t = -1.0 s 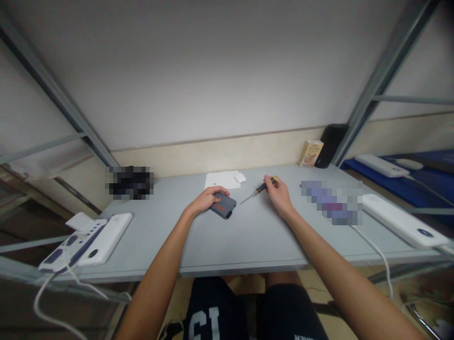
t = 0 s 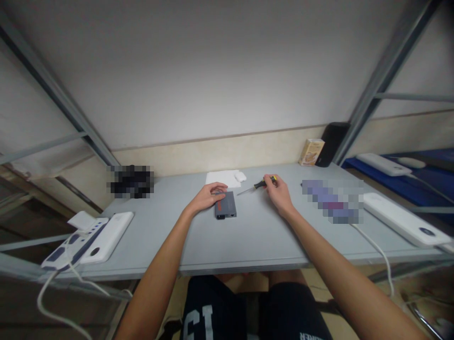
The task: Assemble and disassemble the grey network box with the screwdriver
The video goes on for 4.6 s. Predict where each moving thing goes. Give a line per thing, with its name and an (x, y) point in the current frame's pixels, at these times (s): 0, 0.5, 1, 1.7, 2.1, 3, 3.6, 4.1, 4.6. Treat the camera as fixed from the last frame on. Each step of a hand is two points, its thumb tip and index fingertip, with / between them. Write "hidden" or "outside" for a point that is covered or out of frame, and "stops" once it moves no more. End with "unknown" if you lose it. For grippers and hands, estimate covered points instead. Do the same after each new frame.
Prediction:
black and yellow screwdriver: (260, 184) (259, 186) (258, 186) (261, 185) (253, 195) (258, 185) (258, 185) (264, 190) (266, 199)
left hand: (226, 197)/(228, 189) (217, 193)/(225, 194) (214, 184)/(216, 185) (228, 199)/(231, 195) (225, 193)/(230, 192) (233, 194)/(236, 194) (213, 185)/(215, 184) (224, 193)/(229, 190) (229, 197)/(231, 191)
right hand: (265, 175)/(263, 180) (264, 175)/(262, 180) (264, 175)/(262, 181) (267, 174)/(265, 180) (254, 184)/(255, 190) (263, 177)/(261, 181) (263, 176)/(261, 181) (268, 175)/(266, 184) (261, 183)/(265, 193)

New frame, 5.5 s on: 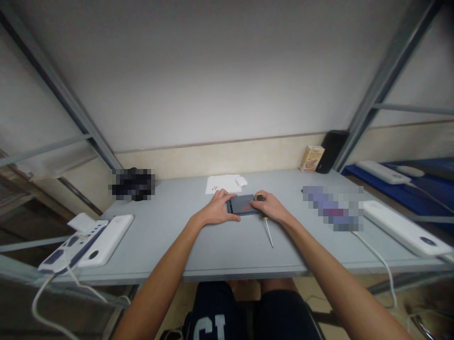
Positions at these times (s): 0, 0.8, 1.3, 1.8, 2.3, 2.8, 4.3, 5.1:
black and yellow screwdriver: (263, 213) (273, 197) (268, 188) (266, 190) (264, 191) (252, 187) (249, 183) (250, 184)
grey network box cover: (244, 203) (258, 199) stops
right hand: (250, 201)/(257, 203) (279, 174)/(272, 186) (264, 181)/(269, 180) (260, 184)/(265, 182) (258, 188)/(263, 185) (245, 189)/(243, 181) (252, 171)/(248, 172) (254, 170)/(251, 175)

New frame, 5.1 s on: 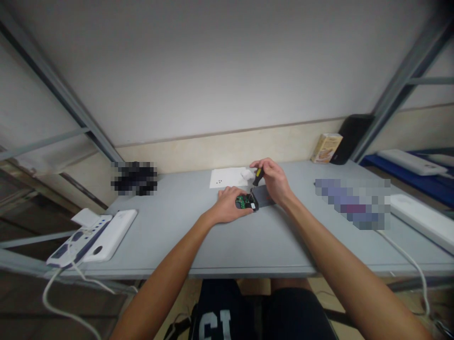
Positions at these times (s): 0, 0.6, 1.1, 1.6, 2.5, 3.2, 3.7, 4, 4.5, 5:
left hand: (252, 211)/(248, 197) (252, 211)/(248, 197) (252, 212)/(248, 198) (252, 212)/(249, 195) (252, 212)/(247, 200) (252, 212)/(244, 203) stops

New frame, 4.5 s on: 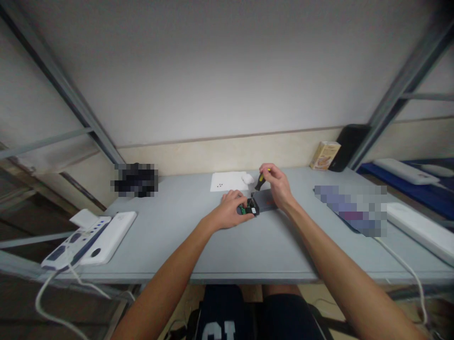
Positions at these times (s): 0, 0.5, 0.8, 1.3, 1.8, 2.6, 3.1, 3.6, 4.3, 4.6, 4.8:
left hand: (253, 216)/(245, 211) (253, 216)/(246, 211) (254, 217)/(246, 211) (254, 216)/(245, 209) (254, 216)/(245, 210) (254, 217)/(244, 210) (255, 216)/(245, 210) (255, 216)/(244, 210) (255, 216)/(245, 210) (254, 215)/(249, 203) (254, 215)/(250, 202)
right hand: (263, 170)/(261, 172) (261, 171)/(261, 173) (266, 167)/(257, 167) (262, 169)/(255, 166) (263, 168)/(260, 172) (266, 168)/(259, 169) (265, 169)/(263, 175) (263, 169)/(260, 172) (266, 168)/(258, 166) stops

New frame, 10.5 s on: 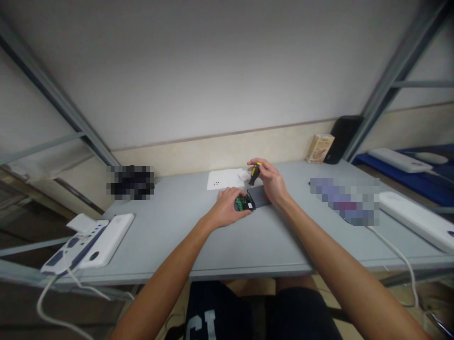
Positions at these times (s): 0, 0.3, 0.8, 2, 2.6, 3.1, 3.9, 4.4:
left hand: (250, 213)/(246, 198) (250, 213)/(247, 198) (250, 213)/(242, 201) (251, 213)/(242, 206) (249, 206)/(243, 201) (237, 204)/(241, 199) (237, 207)/(243, 199) (241, 205)/(243, 201)
right hand: (260, 164)/(253, 163) (257, 166)/(252, 161) (258, 166)/(252, 164) (252, 170)/(251, 167) (248, 174)/(251, 166) (248, 175)/(252, 166) (247, 175)/(251, 167) (250, 172)/(256, 165)

